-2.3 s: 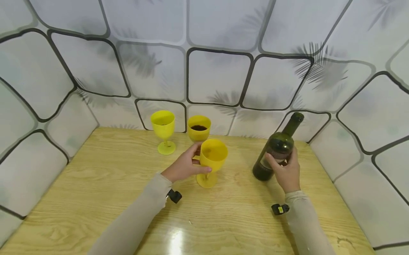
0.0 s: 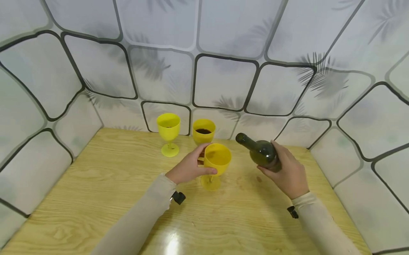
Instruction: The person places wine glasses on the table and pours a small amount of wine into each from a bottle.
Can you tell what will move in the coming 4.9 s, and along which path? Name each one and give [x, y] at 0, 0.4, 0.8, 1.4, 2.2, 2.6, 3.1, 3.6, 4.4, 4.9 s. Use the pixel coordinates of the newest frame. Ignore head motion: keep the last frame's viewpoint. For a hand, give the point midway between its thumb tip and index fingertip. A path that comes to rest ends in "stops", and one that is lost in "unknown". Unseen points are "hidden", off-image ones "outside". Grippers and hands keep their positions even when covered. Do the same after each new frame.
dark green wine bottle: [264, 154] [268, 154] [272, 153] [273, 148] [274, 144] [275, 143] [274, 141] [275, 141] stops
right hand: [264, 155] [266, 155] [265, 154] [263, 150] [262, 145] stops

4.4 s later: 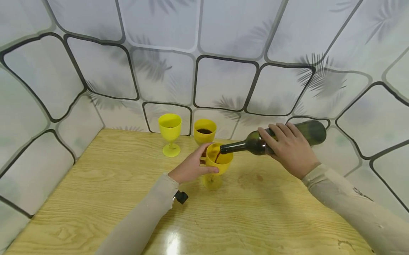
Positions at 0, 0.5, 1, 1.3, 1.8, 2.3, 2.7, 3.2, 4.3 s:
right hand: [263, 141] [264, 141] [265, 140] [266, 140] [266, 140] [265, 140] [265, 141] [265, 139] [265, 133]

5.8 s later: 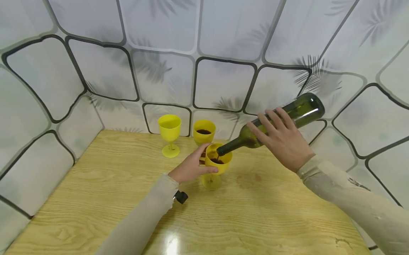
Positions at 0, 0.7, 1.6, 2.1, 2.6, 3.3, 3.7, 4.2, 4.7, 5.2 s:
dark green wine bottle: [273, 125] [271, 122] [270, 129] [269, 137] [266, 141] [268, 139] [278, 145] [285, 150] [292, 152] [295, 151]
right hand: [260, 131] [256, 129] [256, 134] [255, 139] [257, 144] [268, 141] [275, 143] [283, 147] [290, 149] [293, 148]

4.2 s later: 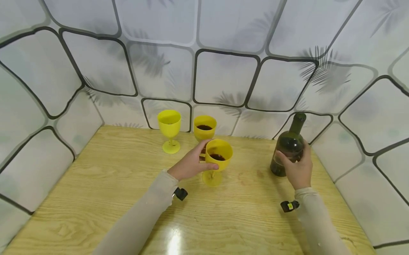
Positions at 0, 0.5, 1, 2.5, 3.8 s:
yellow plastic wine glass: [217, 161] [218, 161] [218, 161] [249, 135] [253, 137]
dark green wine bottle: [288, 147] [296, 149] [300, 148] stops
left hand: [218, 152] [218, 152] [218, 152] [248, 126] [248, 130]
right hand: [286, 144] [294, 146] stops

